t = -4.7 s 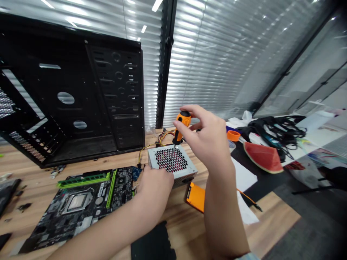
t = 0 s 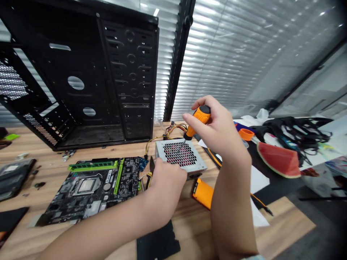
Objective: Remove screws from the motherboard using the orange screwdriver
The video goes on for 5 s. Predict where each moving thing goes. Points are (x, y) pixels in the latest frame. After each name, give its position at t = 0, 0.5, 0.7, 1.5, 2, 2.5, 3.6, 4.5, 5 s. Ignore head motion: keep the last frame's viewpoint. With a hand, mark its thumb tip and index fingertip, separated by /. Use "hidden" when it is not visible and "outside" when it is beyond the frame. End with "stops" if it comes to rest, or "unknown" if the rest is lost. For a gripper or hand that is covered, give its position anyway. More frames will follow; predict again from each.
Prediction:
orange and black screwdriver: (192, 129) (193, 129) (192, 130) (190, 128) (195, 129) (194, 129) (158, 196) (162, 202) (153, 211)
left hand: (170, 177)/(174, 183) (173, 179)/(175, 185) (175, 181)/(175, 185) (176, 188)/(176, 192) (176, 182)/(179, 182) (166, 189)/(161, 183) (104, 218)/(106, 202) (102, 219)/(104, 204) (103, 220)/(104, 205)
right hand: (186, 116)/(193, 114) (185, 117)/(192, 113) (184, 117)/(192, 114) (185, 112)/(196, 111) (192, 116)/(201, 112) (189, 113)/(197, 111) (164, 191)/(172, 189) (175, 192)/(182, 187) (171, 210)/(173, 196)

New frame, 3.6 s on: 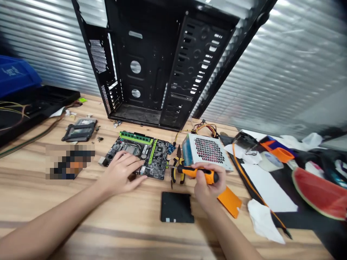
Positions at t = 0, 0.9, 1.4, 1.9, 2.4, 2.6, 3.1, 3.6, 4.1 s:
orange and black screwdriver: (192, 172) (196, 177) (190, 179) (191, 185) (193, 184) (194, 185) (195, 173) (195, 171) (192, 173)
right hand: (197, 170)/(206, 170) (212, 173)/(218, 171) (211, 181)/(213, 174) (209, 189)/(212, 186) (210, 184)/(214, 184) (209, 183)/(214, 183) (207, 164)/(214, 166) (210, 165)/(216, 160) (212, 176)/(218, 160)

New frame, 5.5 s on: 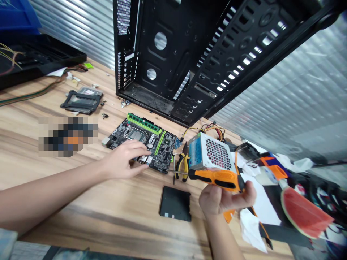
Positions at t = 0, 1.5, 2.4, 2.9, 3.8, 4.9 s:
right hand: (214, 182)/(249, 185) (207, 178)/(246, 181) stops

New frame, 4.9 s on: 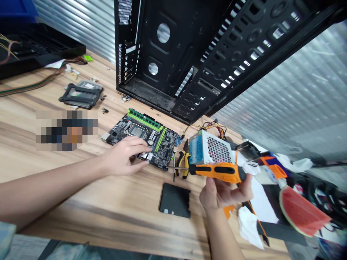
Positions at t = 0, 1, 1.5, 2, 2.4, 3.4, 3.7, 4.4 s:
right hand: (206, 175)/(250, 180) (206, 175)/(250, 178) (207, 175)/(251, 178) (206, 173)/(247, 171) (203, 173)/(246, 173) (206, 172)/(249, 176) (203, 172)/(249, 176) (198, 170)/(249, 174)

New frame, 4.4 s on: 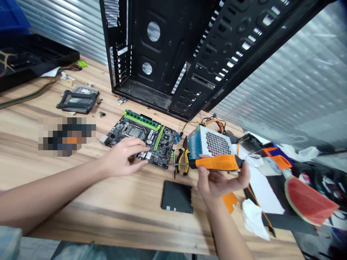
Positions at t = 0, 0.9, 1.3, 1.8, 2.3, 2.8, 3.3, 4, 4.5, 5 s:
right hand: (196, 166)/(244, 166) (196, 162)/(240, 175) (196, 161)/(238, 177) (194, 162)/(235, 176) (196, 163)/(241, 179) (195, 161)/(241, 170) (195, 164)/(237, 181) (196, 163)/(237, 184) (198, 163)/(235, 183) (195, 161)/(235, 172)

